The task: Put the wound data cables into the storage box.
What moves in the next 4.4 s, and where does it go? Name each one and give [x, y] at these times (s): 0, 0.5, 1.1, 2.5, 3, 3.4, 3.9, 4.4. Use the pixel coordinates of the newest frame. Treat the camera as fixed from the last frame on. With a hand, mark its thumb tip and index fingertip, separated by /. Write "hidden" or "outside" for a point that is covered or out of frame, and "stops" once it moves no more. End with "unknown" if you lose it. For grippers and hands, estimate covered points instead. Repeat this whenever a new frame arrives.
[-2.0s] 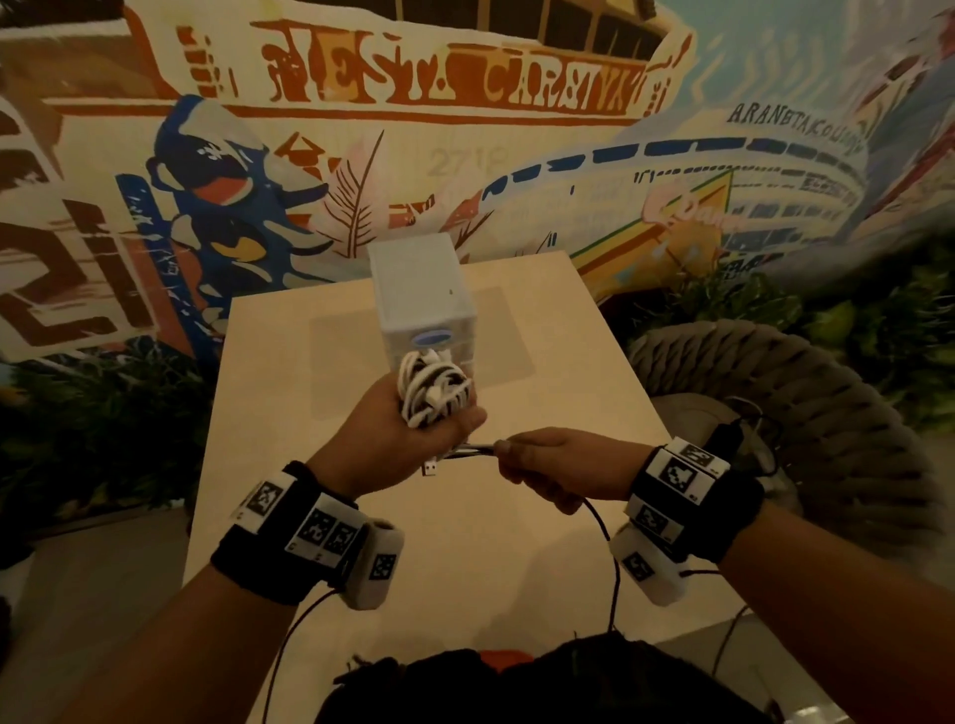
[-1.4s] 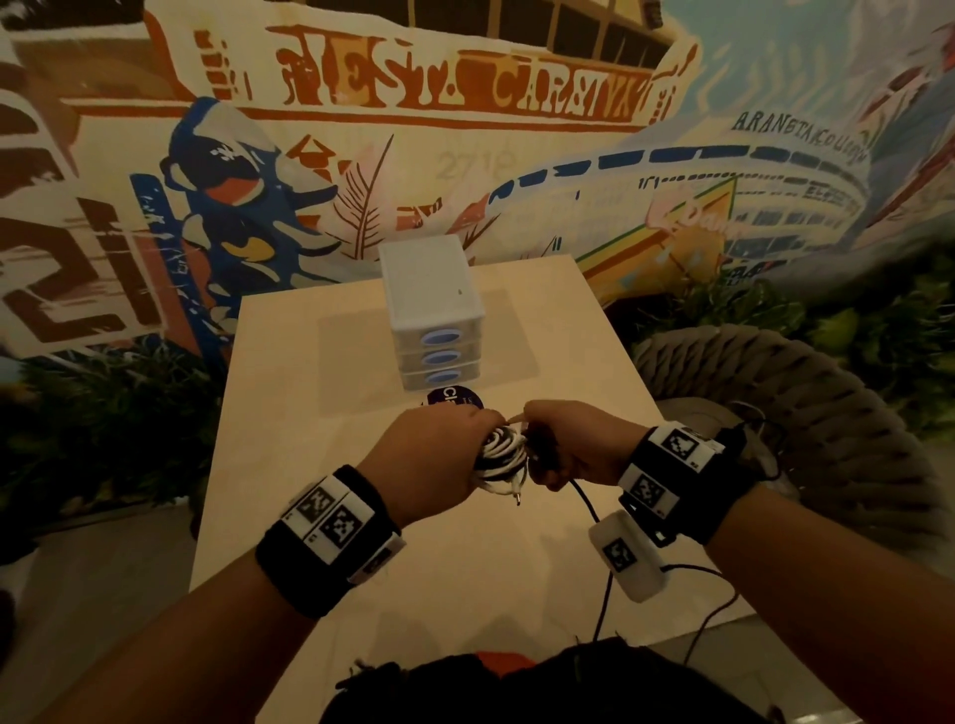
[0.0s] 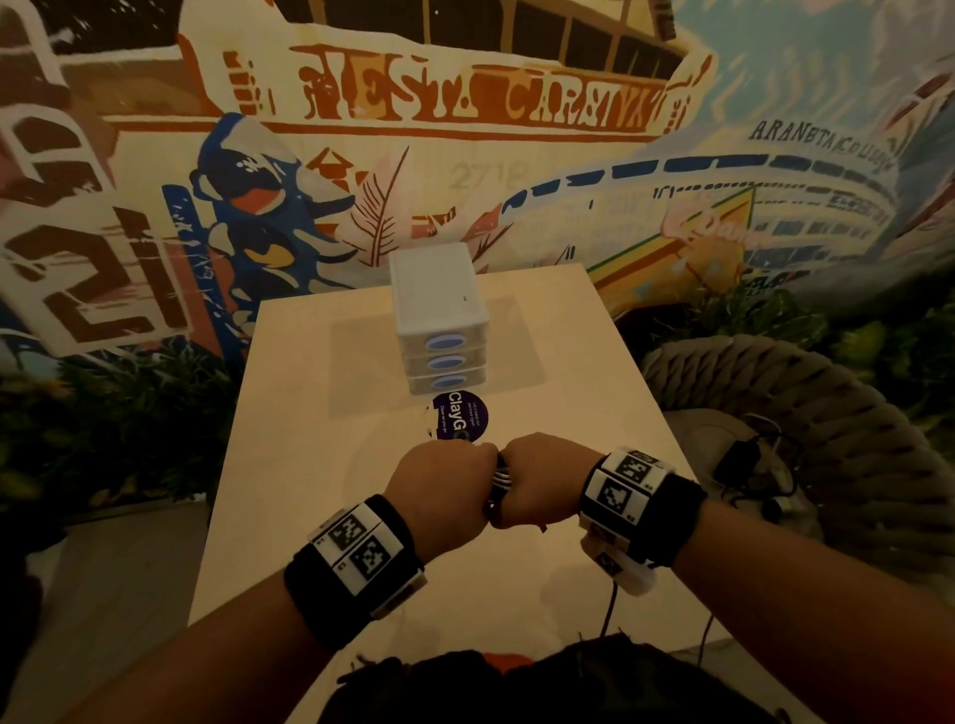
bundle of black and white data cables: [498, 481] [502, 415] [460, 382] [501, 457] [493, 462] [499, 471] [492, 413] [478, 407]
left hand: [489, 489]/[486, 476] [493, 468]/[468, 376] [513, 388]/[520, 385] [499, 465]/[499, 431] [495, 475]/[481, 449] [502, 482]/[495, 450] [481, 446]/[476, 366] [516, 417]/[531, 373]
right hand: [489, 512]/[510, 507] [511, 457]/[511, 454] [466, 453]/[442, 429] [473, 500]/[490, 484] [481, 499]/[502, 494] [489, 507]/[499, 493] [497, 458]/[486, 444] [486, 460]/[456, 444]

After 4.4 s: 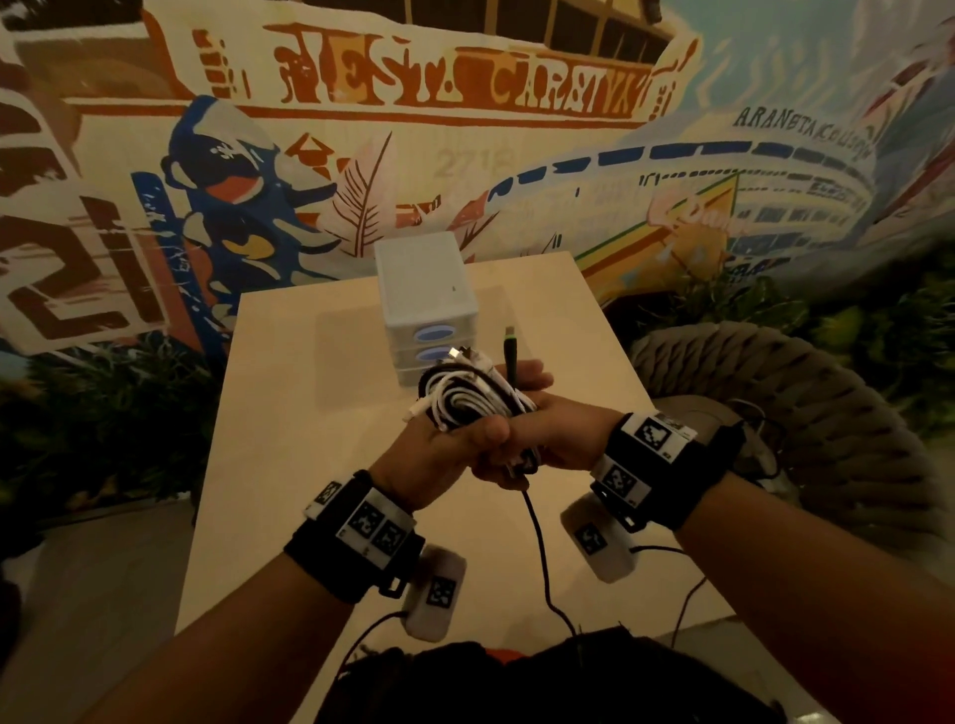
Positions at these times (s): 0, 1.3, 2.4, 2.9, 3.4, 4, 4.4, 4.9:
bundle of black and white data cables: [473, 400] [474, 407] [489, 441] [502, 442] [497, 465] [490, 402] [459, 382] [413, 353]
left hand: [513, 410]/[526, 364] [475, 441]/[477, 404] [481, 456]/[480, 418] [498, 462]/[491, 431] [491, 472]/[488, 456] [483, 444]/[462, 359] [505, 388]/[514, 359] [448, 356]/[450, 343]
right hand: [482, 454]/[451, 438] [505, 373]/[503, 440] [484, 463]/[508, 476] [489, 491]/[488, 483] [484, 499]/[489, 500] [488, 449]/[490, 451] [465, 446]/[446, 439] [497, 439]/[490, 462]

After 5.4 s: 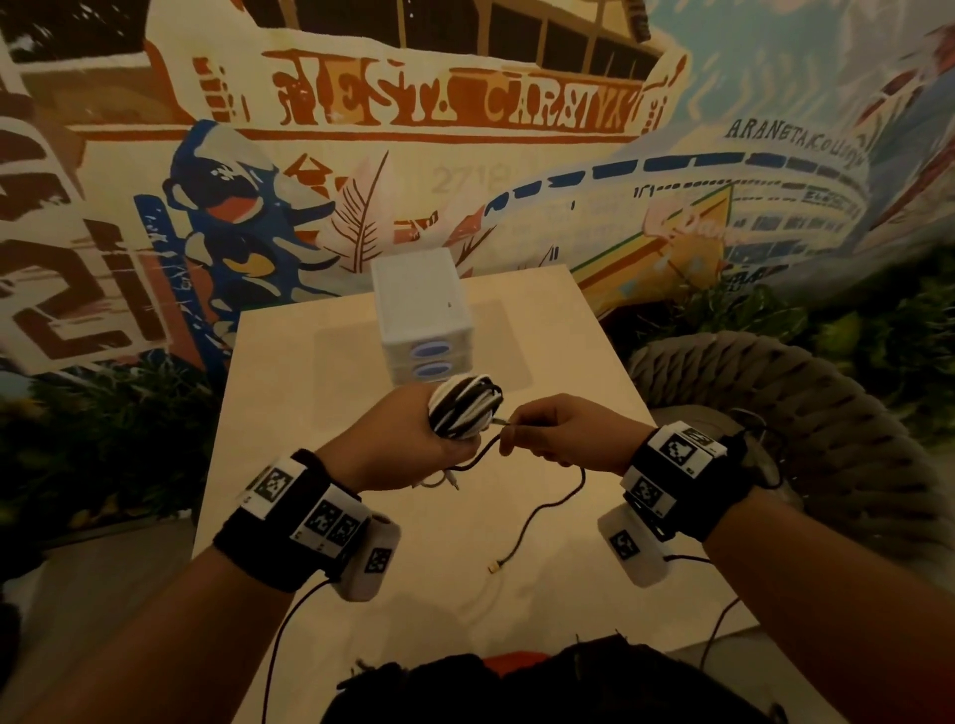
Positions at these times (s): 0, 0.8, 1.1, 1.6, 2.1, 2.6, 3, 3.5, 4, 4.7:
bundle of black and white data cables: [463, 409] [491, 476] [477, 485] [476, 456] [475, 450] [453, 404] [436, 384] [468, 407] [460, 439] [479, 466]
left hand: [475, 437]/[470, 432] [480, 488]/[480, 465] [465, 486]/[469, 475] [473, 458]/[465, 446] [477, 474]/[488, 390] [488, 424]/[504, 396] [476, 393]/[479, 388] [500, 433]/[498, 413] [453, 454]/[451, 446] [473, 483]/[454, 476]
right hand: [504, 428]/[501, 452] [472, 519]/[490, 498] [468, 518]/[485, 510] [472, 493]/[476, 490] [487, 483]/[487, 476] [458, 451]/[439, 442] [436, 445]/[446, 462] [449, 483]/[476, 487] [493, 434]/[500, 469] [459, 513]/[473, 496]

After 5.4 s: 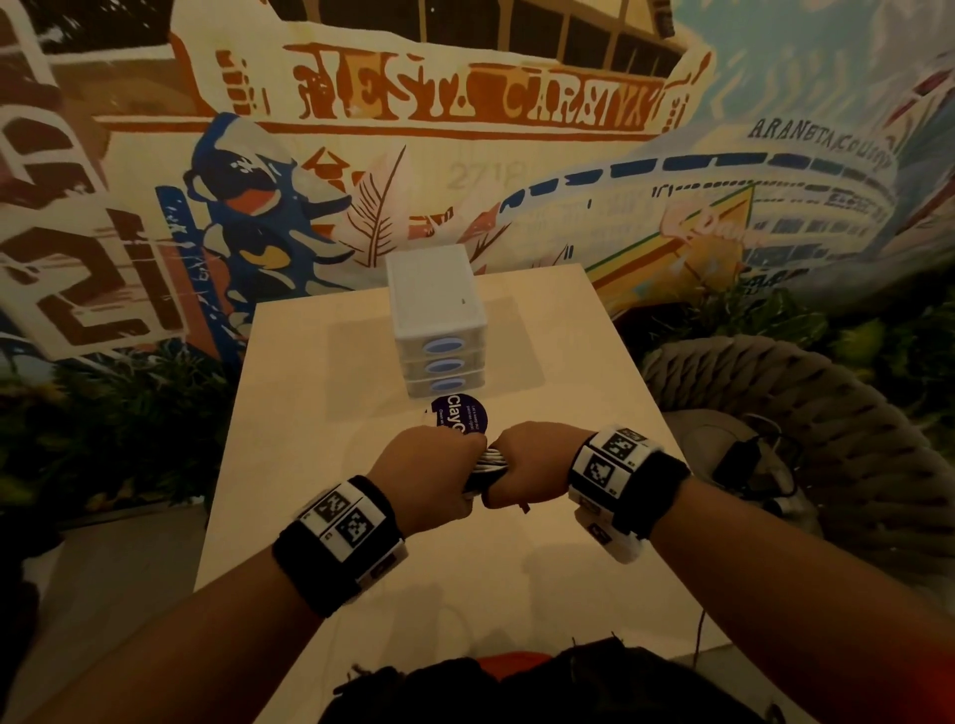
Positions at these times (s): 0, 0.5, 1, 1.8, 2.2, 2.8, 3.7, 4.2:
bundle of black and white data cables: [486, 467] [492, 472] [470, 412] [454, 403] [461, 428] [470, 448] [457, 455] [451, 458]
left hand: [471, 485]/[475, 456] [478, 489]/[478, 465] [493, 458]/[503, 406] [489, 425]/[485, 405] [476, 457]/[477, 420] [473, 464]/[472, 432] [487, 481]/[482, 465] [488, 485]/[473, 473]
right hand: [482, 494]/[503, 491] [487, 496]/[504, 494] [486, 451]/[490, 460] [443, 469]/[460, 486] [472, 461]/[469, 480] [484, 461]/[467, 439] [484, 395]/[474, 376] [476, 411]/[463, 386]

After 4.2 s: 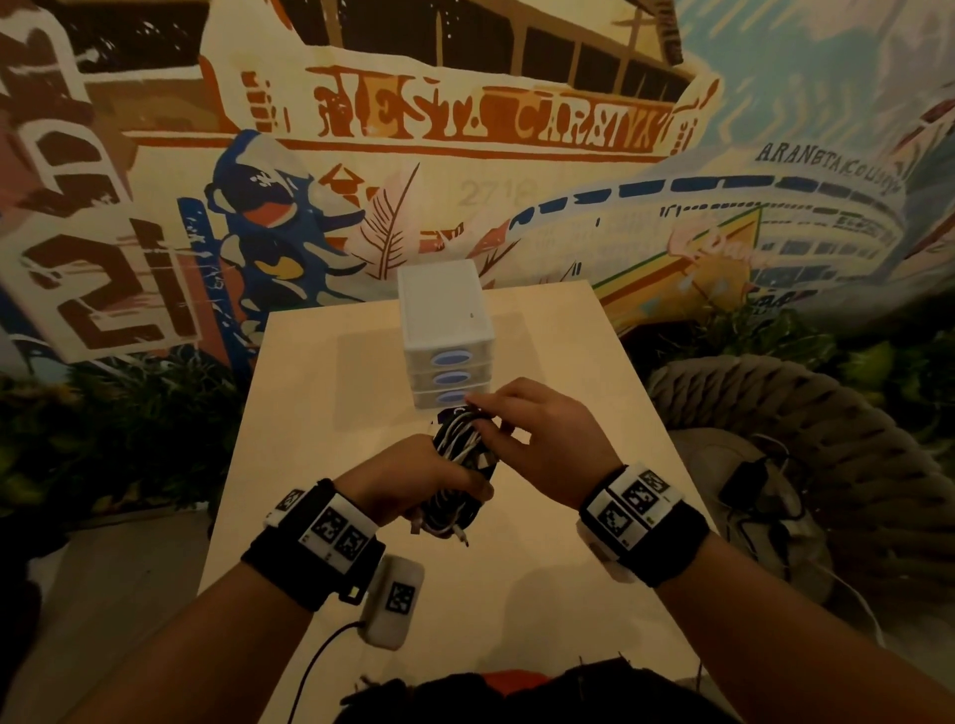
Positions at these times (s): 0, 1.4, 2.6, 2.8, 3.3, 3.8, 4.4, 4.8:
bundle of black and white data cables: [457, 469] [467, 485] [480, 429] [480, 417] [425, 415] [414, 425] [421, 312] [451, 311]
left hand: [492, 496]/[477, 484] [492, 519]/[489, 499] [507, 438]/[505, 428] [507, 413]/[509, 415] [455, 402]/[455, 399] [445, 412]/[449, 413] [424, 328]/[423, 307] [455, 322]/[448, 304]
right hand: [482, 423]/[470, 398] [474, 425]/[455, 430] [490, 383]/[482, 336] [490, 389]/[482, 351] [469, 444]/[460, 397] [452, 436]/[463, 434] [481, 444]/[470, 468] [469, 404]/[463, 404]

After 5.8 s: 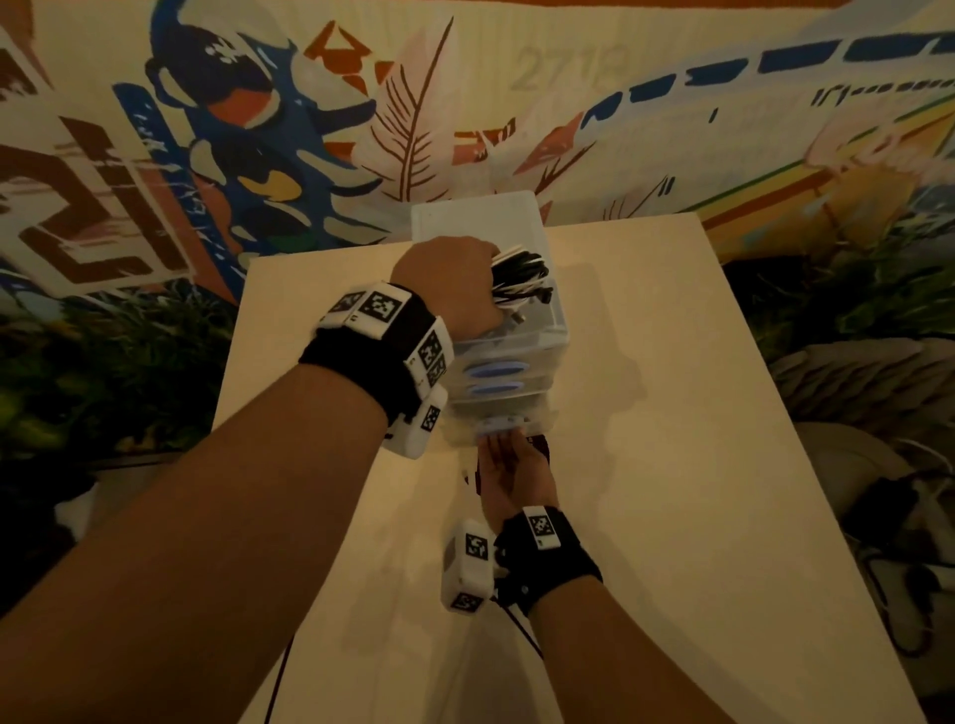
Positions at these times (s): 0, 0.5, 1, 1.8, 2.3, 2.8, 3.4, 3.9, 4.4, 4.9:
bundle of black and white data cables: [516, 278] [519, 276] [520, 300] [500, 453] [506, 450] [509, 440] [505, 454] [500, 453] [494, 453] [488, 450]
clear plastic drawer with blue handle: [500, 415] [502, 466] [491, 511] stops
left hand: [509, 303]/[493, 282] [508, 302]/[492, 281] [507, 317]/[504, 282] [530, 472]/[518, 432] [500, 460]/[488, 440] [510, 486]/[507, 410] [506, 480]/[499, 411] [515, 487]/[496, 408] [481, 483]/[488, 438] [495, 479]/[477, 479]
right hand: [512, 430]/[507, 416] [513, 514]/[500, 498] [546, 517]/[557, 502] [506, 422]/[506, 413] [508, 416]/[517, 409] [503, 485]/[502, 434] [507, 471]/[511, 409] [487, 469]/[503, 407] [494, 470]/[504, 407] [481, 485]/[492, 408]

